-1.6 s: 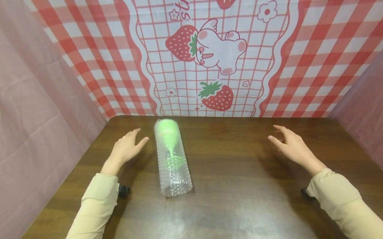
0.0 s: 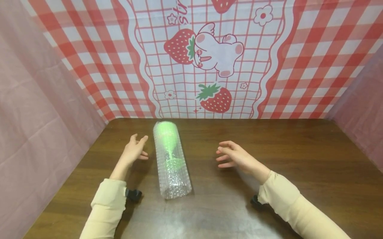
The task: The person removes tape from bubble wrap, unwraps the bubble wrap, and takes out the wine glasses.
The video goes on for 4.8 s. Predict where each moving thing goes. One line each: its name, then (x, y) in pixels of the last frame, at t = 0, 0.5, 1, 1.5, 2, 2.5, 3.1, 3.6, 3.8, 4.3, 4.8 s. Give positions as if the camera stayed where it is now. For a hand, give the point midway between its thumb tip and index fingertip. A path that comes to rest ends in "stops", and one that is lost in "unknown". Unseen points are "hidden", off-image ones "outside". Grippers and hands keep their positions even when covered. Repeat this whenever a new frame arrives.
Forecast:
clear bubble wrap sheet: (172, 161) (172, 161) (172, 161) (172, 160) (176, 161) (179, 163) (187, 167) (199, 169) (204, 170) (214, 173) (216, 173)
green plastic wine glass: (169, 145) (169, 145) (169, 145) (170, 145) (174, 146) (178, 147) (188, 151) (200, 152) (204, 152) (214, 155) (215, 155)
left hand: (146, 134) (152, 135) (159, 139) (164, 142) (167, 142) (171, 143) (182, 146) (193, 147) (198, 147) (207, 149) (207, 144)
right hand: (223, 146) (207, 150) (194, 155) (189, 157) (189, 156) (191, 156) (200, 154) (212, 151) (216, 150) (224, 149) (226, 150)

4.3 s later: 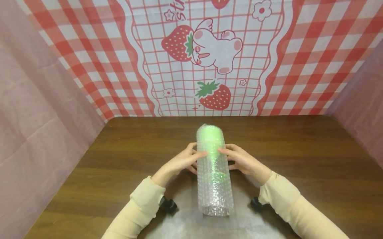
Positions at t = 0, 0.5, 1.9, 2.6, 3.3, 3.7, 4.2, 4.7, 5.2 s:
left hand: (206, 147) (206, 142) (221, 144) (218, 143) (216, 139) (213, 135) (209, 133) (208, 123) (210, 128)

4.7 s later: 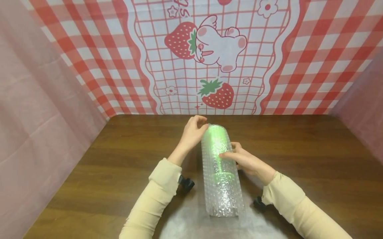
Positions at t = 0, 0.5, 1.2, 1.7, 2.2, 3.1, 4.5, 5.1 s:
left hand: (210, 122) (213, 127) (213, 128) (211, 128) (210, 128) (209, 127) (205, 128) (203, 128)
right hand: (228, 148) (229, 146) (223, 129) (222, 130) (224, 130) (227, 131) (232, 134) (233, 135)

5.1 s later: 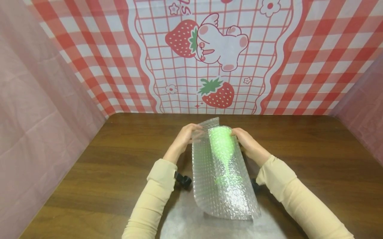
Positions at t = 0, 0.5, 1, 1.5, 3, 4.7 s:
green plastic wine glass: (225, 155) (226, 154) (226, 154) (227, 154) (229, 154) (234, 155)
right hand: (233, 135) (234, 134) (236, 135) (238, 136) (234, 129) (245, 131)

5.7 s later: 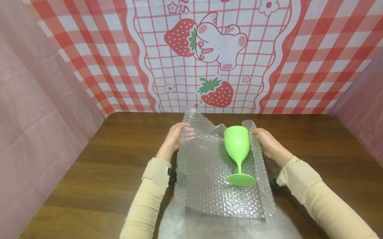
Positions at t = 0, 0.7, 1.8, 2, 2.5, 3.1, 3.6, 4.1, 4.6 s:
clear bubble wrap sheet: (220, 168) (221, 167) (219, 166) (222, 166) (225, 166) stops
green plastic wine glass: (238, 153) (239, 153) (223, 152) stops
left hand: (192, 124) (188, 126) (187, 128) (187, 128) (187, 128) (186, 127) (189, 125) (187, 126) (184, 128)

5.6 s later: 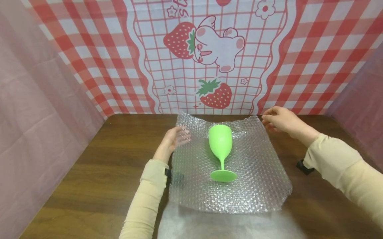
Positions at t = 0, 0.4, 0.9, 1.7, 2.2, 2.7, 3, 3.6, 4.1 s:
green plastic wine glass: (221, 151) (221, 151) (221, 151) (221, 151) (222, 151) (225, 150) (226, 149) (227, 146) (230, 138)
right hand: (264, 116) (250, 115) (242, 125) (232, 142) (229, 146) (231, 148) (232, 148) (229, 150) (231, 145)

